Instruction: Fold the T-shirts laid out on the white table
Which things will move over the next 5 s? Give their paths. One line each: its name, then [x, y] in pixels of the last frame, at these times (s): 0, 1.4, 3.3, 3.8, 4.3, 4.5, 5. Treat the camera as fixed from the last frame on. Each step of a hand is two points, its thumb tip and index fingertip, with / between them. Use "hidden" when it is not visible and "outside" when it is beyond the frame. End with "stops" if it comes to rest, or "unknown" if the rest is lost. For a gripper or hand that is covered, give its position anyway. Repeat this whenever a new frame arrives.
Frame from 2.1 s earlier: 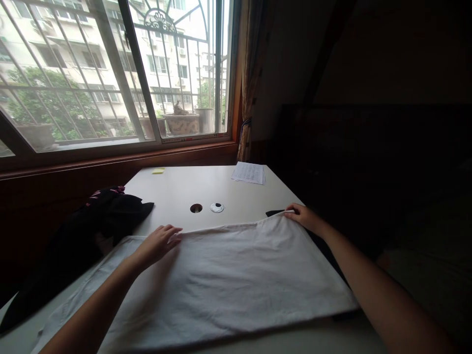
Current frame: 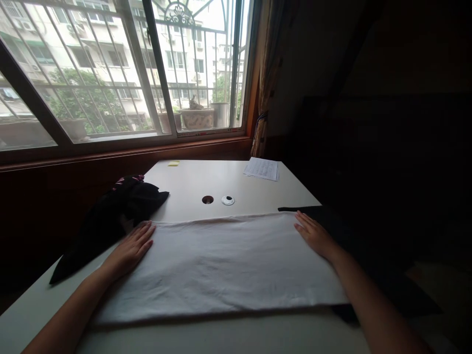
white T-shirt: [221, 265] [224, 265] [205, 273] [201, 272] [218, 269] [222, 270] [223, 271]
left hand: [152, 242]/[156, 226] [148, 244]/[152, 230] [163, 242]/[171, 230] [162, 241]/[170, 230] [165, 246]/[174, 239] [169, 248]/[177, 242] [190, 248]/[197, 236]
right hand: [297, 225]/[293, 216] [305, 227]/[311, 223] [237, 204]/[228, 184] [245, 239]/[246, 221] [257, 217]/[252, 207] [248, 222]/[244, 215] [275, 297]/[267, 289]

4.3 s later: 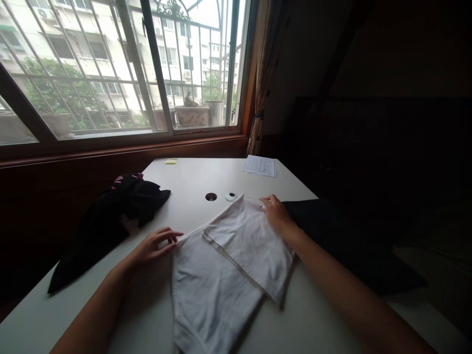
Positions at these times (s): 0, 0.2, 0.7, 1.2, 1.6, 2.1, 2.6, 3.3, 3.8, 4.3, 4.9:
white T-shirt: [230, 264] [234, 264] [237, 265] [239, 268] [237, 268] [236, 272] [237, 271] [236, 270] [236, 271] [235, 273] [232, 275]
left hand: [176, 244]/[184, 236] [180, 245]/[187, 240] [201, 245]/[207, 233] [212, 234]/[211, 232] [211, 236]/[213, 230] [208, 233]/[210, 234] [210, 238]/[210, 240] [206, 240]/[214, 242] [204, 229]/[207, 230] [208, 230]/[205, 231] [199, 226]/[199, 222]
right hand: [263, 211]/[257, 202] [256, 216]/[250, 210] [290, 285]/[283, 278] [296, 295]/[292, 301] [279, 291]/[274, 287] [277, 285]/[273, 282] [294, 284]/[286, 284] [300, 294]/[284, 289] [293, 287]/[285, 284] [287, 288]/[272, 280] [267, 300]/[261, 292]

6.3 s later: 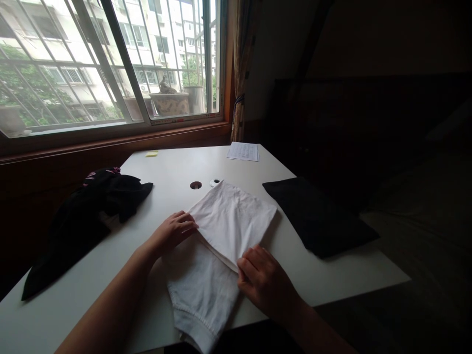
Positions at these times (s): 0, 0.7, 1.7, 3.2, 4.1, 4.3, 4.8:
white T-shirt: [217, 254] [216, 253] [216, 253] [211, 257] [216, 210] [216, 210] [214, 214]
left hand: [195, 230]/[200, 229] [189, 229]/[193, 229] [186, 217]/[184, 213] [153, 251]/[151, 238] [182, 225]/[177, 213] [182, 224]/[177, 214] [177, 227]/[175, 215]
right hand: [244, 271]/[240, 273] [256, 259]/[250, 261] [250, 272]/[237, 266] outside/[202, 346] [260, 232]/[252, 234] [260, 231]/[253, 233] [261, 242]/[254, 243]

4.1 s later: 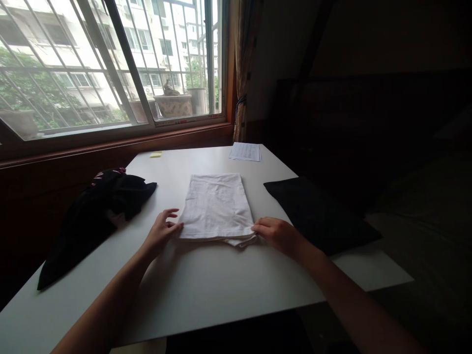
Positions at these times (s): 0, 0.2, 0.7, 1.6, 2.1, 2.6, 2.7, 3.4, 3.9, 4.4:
white T-shirt: [217, 208] [217, 209] [215, 212] [218, 217] [217, 217] [214, 227] [213, 235] [207, 240] [208, 240] [210, 244]
left hand: [185, 223]/[179, 212] [184, 222]/[179, 212] [179, 225]/[178, 214] [181, 235]/[188, 231] [185, 247]/[189, 250] [177, 270]/[176, 271] [182, 274]/[183, 280] [201, 195]/[200, 188] [191, 193]/[189, 187] [183, 199]/[178, 190]
right hand: [260, 231]/[252, 233] [260, 230]/[253, 231] [260, 240]/[253, 241] [260, 254]/[258, 254] [244, 257]/[235, 246] [263, 272]/[253, 265] [263, 262]/[255, 264] [230, 257]/[228, 231] [249, 260]/[244, 234] [258, 263]/[250, 239]

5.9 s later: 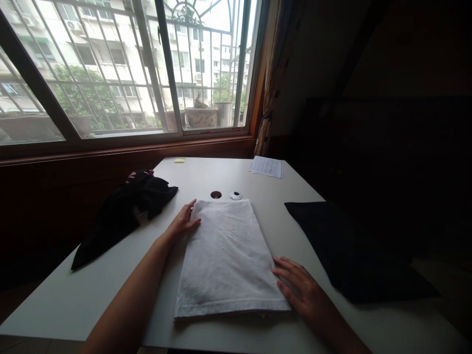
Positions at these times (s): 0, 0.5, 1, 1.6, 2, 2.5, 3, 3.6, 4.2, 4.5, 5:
white T-shirt: [229, 257] [231, 260] [236, 264] [236, 260] [259, 261] [280, 260] [360, 245] [360, 248] [358, 254] [356, 249] [357, 254]
left hand: [200, 219]/[197, 200] [204, 220]/[199, 199] [207, 221]/[199, 202] [211, 219]/[202, 201] [222, 218]/[206, 204] [233, 226]/[223, 204] [290, 203]/[269, 182] [319, 231]/[297, 200] [318, 237]/[299, 208] [312, 230]/[297, 204] [309, 234]/[303, 212]
right hand: [281, 284]/[271, 274] [281, 283]/[278, 282] [282, 274]/[284, 278] [269, 255]/[269, 235] [292, 255]/[294, 238] [307, 253]/[297, 238] [390, 227]/[382, 209] [389, 243]/[388, 233] [390, 243]/[387, 237] [399, 248]/[397, 240] [399, 249]/[400, 248]

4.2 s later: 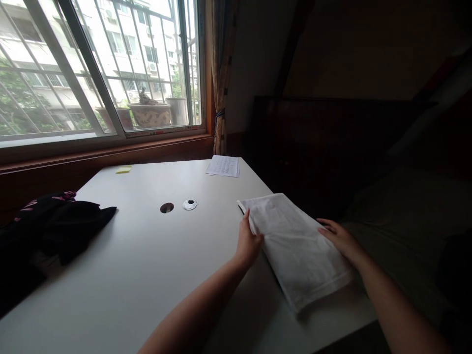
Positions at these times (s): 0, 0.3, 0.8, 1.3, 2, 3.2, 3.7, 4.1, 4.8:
black T-shirt with pink print: [46, 241] [46, 241] [46, 241] [46, 241] [46, 241] [46, 241] [25, 256] [34, 251] [115, 226]
left hand: [264, 238]/[248, 210] [260, 231]/[246, 206] [257, 236]/[251, 214] [256, 239]/[262, 230] [277, 282]/[281, 277] [205, 208]/[208, 201] [27, 241]/outside [10, 260]/[5, 260] [132, 254]/[143, 244]
right hand: [319, 227]/[317, 221] [324, 231]/[323, 223] [325, 230]/[326, 227] [262, 218]/[258, 207] [245, 211]/[239, 203] [246, 209]/[240, 204] [251, 205]/[246, 204] stops

